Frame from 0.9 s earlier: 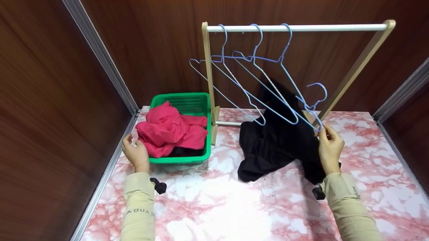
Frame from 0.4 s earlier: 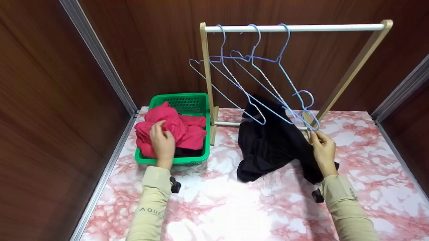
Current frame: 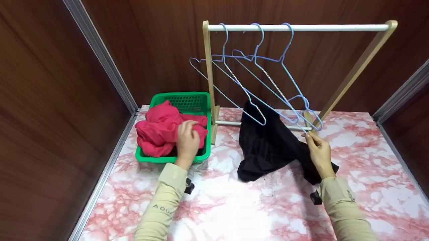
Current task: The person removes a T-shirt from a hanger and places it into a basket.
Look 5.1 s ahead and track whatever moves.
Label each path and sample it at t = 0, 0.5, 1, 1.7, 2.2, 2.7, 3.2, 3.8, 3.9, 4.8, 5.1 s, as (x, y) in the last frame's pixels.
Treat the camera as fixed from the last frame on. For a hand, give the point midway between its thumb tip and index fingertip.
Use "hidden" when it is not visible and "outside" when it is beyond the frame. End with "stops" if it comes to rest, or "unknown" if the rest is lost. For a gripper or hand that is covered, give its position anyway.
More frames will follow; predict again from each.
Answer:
black T-shirt: (275, 146) (274, 146) (274, 147) (274, 147) (273, 148) (273, 152) (271, 157) (270, 158) (270, 158) (273, 160) (273, 160)
light blue wire hanger: (292, 119) (291, 122) (291, 124) (292, 127) (293, 130) (291, 138) (288, 146) (288, 150) (288, 150) (292, 150) (293, 146)
left hand: (199, 124) (229, 127) (239, 131) (246, 131) (244, 133) (247, 132) (261, 138) (260, 137) (256, 134) (228, 126) (227, 126)
right hand: (308, 132) (304, 136) (304, 139) (307, 146) (308, 139) (305, 143) (299, 149) (287, 145) (289, 146) (298, 151) (304, 146)

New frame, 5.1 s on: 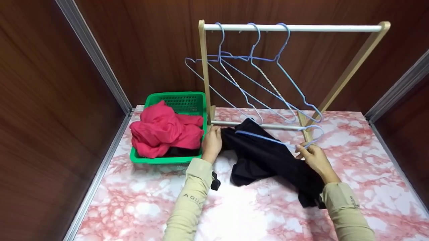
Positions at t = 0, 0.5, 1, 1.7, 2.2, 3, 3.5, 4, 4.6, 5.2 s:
black T-shirt: (269, 159) (269, 160) (264, 160) (266, 161) (266, 167) (263, 168) (262, 172) stops
light blue wire hanger: (288, 145) (286, 141) (282, 140) (283, 136) (284, 138) (275, 137) (279, 129) (283, 125) (284, 123) (290, 119)
left hand: (223, 126) (227, 128) (237, 127) (249, 128) (274, 155) (264, 161) (259, 165) (256, 164) (256, 169) (251, 170)
right hand: (299, 146) (297, 143) (291, 140) (293, 139) (288, 140) (282, 140) (288, 131) (293, 127) (291, 123) (299, 115)

